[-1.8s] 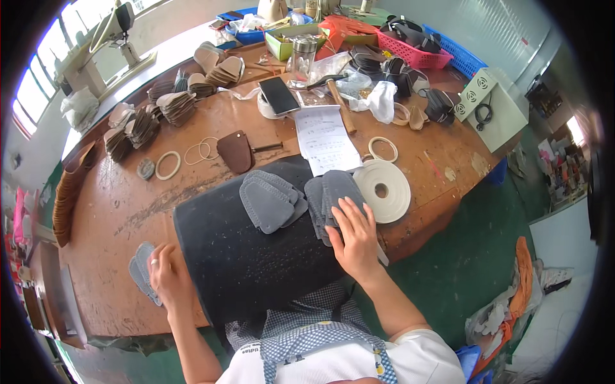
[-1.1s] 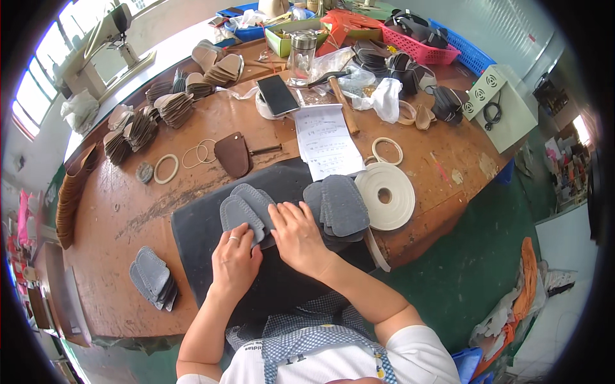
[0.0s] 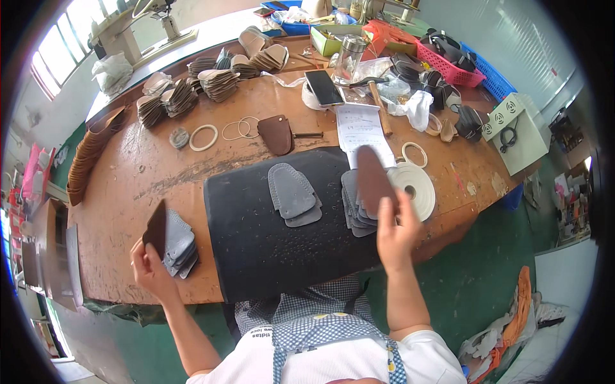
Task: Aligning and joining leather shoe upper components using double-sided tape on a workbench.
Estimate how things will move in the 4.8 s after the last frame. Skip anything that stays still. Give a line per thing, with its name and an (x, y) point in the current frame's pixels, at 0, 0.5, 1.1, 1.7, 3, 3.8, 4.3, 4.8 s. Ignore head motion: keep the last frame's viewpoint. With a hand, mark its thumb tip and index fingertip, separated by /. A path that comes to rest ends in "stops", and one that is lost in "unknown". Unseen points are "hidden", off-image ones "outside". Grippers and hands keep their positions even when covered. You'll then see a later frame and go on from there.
grey leather upper piece with brown back: (156, 228) (162, 236) stops
grey leather upper piece with brown back: (375, 182) (370, 184) (368, 187) (356, 190) hidden hidden (351, 194) (352, 194)
grey leather upper piece with brown back: (291, 190) (291, 190) (291, 189) (295, 191) (276, 214) stops
stack of grey leather pieces: (358, 204) (358, 204) (355, 196) (349, 199) hidden hidden (343, 202) (344, 202)
grey stitched leather piece: (303, 214) (303, 214) (308, 211) (310, 214) (292, 236) stops
left hand: (150, 244)/(150, 238) (197, 230)/(191, 227) (289, 197)/(267, 170) (289, 204)/(267, 179) (260, 226)/(254, 210) stops
right hand: (383, 201)/(386, 188) (366, 202)/(379, 186) (352, 199)/(379, 180) (345, 195)/(373, 176) unknown

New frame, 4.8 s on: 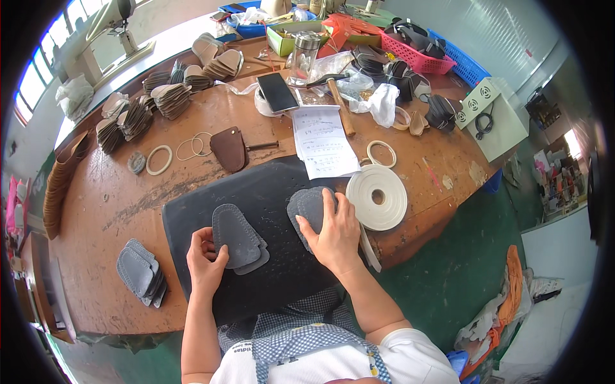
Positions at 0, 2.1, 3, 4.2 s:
grey leather upper piece with brown back: (313, 205) (326, 220) (326, 220) hidden
grey leather upper piece with brown back: (234, 235) (224, 243) (227, 243) (135, 266)
grey leather upper piece with brown back: hidden (237, 252) (244, 251) (331, 203)
stack of grey leather pieces: (306, 214) (317, 222) stops
grey stitched leather piece: (251, 262) (246, 244) stops
left hand: (223, 247)/(214, 231) (231, 272)/(230, 265) (233, 275)/(236, 270) (141, 289)/(137, 283)
right hand: (300, 219)/(328, 190) (238, 271)/(240, 242) (249, 269)/(245, 248) (323, 240)/(333, 206)

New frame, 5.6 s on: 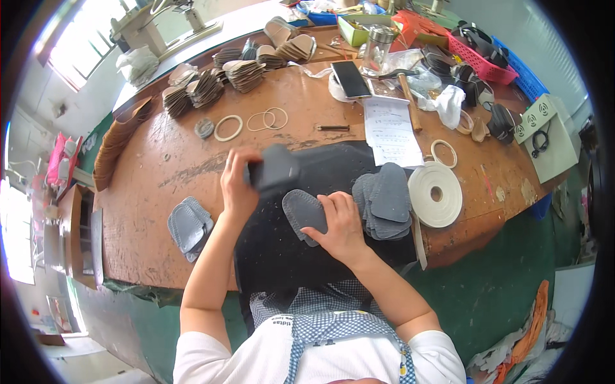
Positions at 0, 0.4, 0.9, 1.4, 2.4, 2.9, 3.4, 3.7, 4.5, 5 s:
dark leather piece with white dot: (276, 168) (257, 209) (253, 205) (255, 212) (245, 200) (191, 222) stops
brown and grey leather piece: hidden hidden hidden hidden (159, 233) (130, 253) (236, 210) (252, 216) (265, 225) (266, 224)
left hand: (254, 171)/(256, 158) (235, 227)/(245, 209) (249, 222)/(247, 216) (263, 245)/(259, 225) (162, 244)/(163, 242) (129, 267)/(136, 263) (242, 232)/(239, 222) (261, 243)/(262, 234) (275, 251)/(274, 247) (275, 251)/(273, 250)
right hand: (304, 229)/(319, 198) (313, 224)/(322, 193) (320, 228)/(329, 201) (318, 226)/(327, 200) (263, 209)/(256, 197) (209, 255)/(194, 225) (293, 233)/(295, 211) (320, 231)/(335, 201) (281, 248)/(279, 233) (279, 250)/(279, 237)

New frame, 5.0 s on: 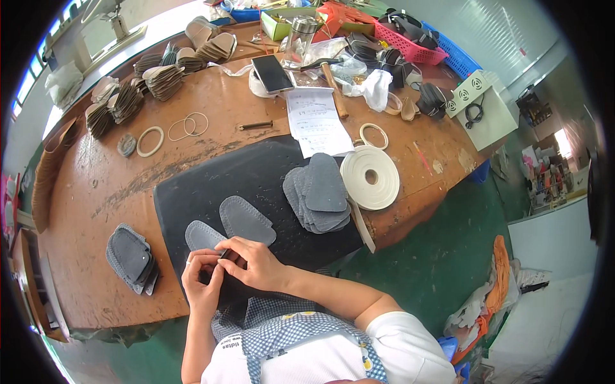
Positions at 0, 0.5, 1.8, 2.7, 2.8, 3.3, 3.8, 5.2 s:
brown and grey leather piece: (204, 238) (205, 237) (203, 241) (204, 231) (204, 229) (205, 218) (204, 217) (313, 159)
left hand: (219, 264)/(216, 263) (219, 265)/(216, 262) (220, 269)/(217, 267) (205, 257)/(174, 238) (208, 258)/(179, 237) (220, 253)/(190, 234) (219, 246)/(216, 243) (177, 260)/(161, 251)
right hand: (223, 263)/(220, 249) (223, 263)/(221, 251) (227, 265)/(226, 260) (219, 254)/(220, 250) (220, 252)/(221, 248) (229, 237)/(226, 235) (229, 239)/(224, 235) (333, 176)/(323, 171)

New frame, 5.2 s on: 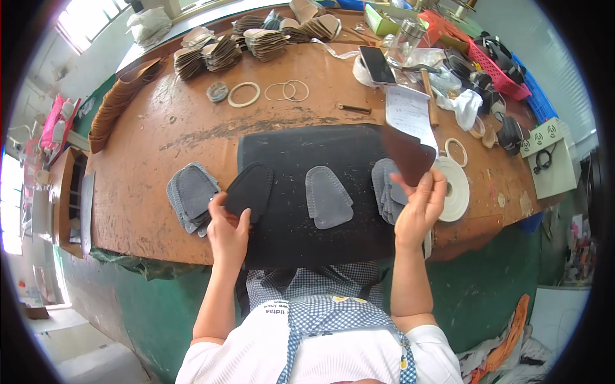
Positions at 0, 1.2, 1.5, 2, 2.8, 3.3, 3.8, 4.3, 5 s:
grey stitched leather piece: (329, 197) (311, 188) (316, 186) (318, 189) (317, 193) (318, 192) (316, 188) (306, 158) (267, 211)
brown and grey leather piece: (407, 156) (334, 186) (338, 185) (337, 185) (333, 184) (333, 185) (333, 182) (321, 155) (237, 186)
left hand: (242, 212)/(228, 200) (313, 233)/(318, 228) (320, 232)/(323, 226) (324, 232)/(328, 225) (316, 227)/(309, 196) (318, 223)/(310, 194) (319, 222)/(309, 196) (294, 195)/(295, 184) (227, 171)/(228, 164)
right hand: (422, 177)/(413, 169) (335, 227)/(331, 217) (340, 224)/(335, 214) (345, 223)/(340, 214) (344, 214)/(337, 208) (343, 219)/(338, 205) (339, 211)/(334, 197) (345, 174)/(327, 156) (296, 213)/(270, 211)

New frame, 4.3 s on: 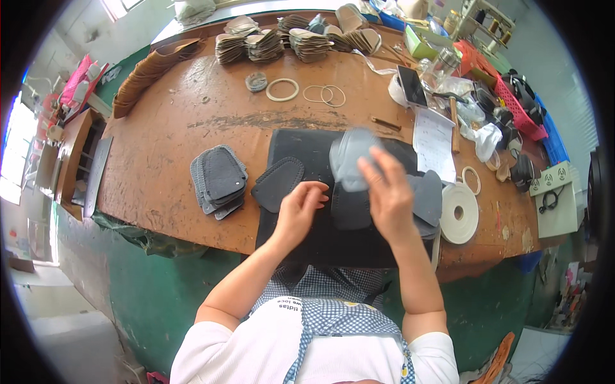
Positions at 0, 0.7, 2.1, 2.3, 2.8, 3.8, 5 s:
grey stitched leather piece: (341, 159) (295, 203) (339, 157) (339, 157) (339, 157) (339, 157) (349, 144)
brown and grey leather piece: (359, 158) (277, 172) (218, 163) stops
grey leather piece marked 84: hidden hidden hidden hidden hidden (296, 208) (308, 226)
left hand: (320, 194)/(322, 183) (260, 158)/(261, 152) (224, 213)/(220, 208) (228, 211)/(225, 206) (234, 213)/(217, 196) (225, 208)/(206, 193) (297, 235)/(291, 212)
right hand: (374, 181)/(362, 161) (322, 209)/(299, 202) (236, 210)/(237, 209) (245, 206)/(245, 206) (243, 209)/(241, 205) (316, 233)/(316, 228) (364, 164)/(361, 154)

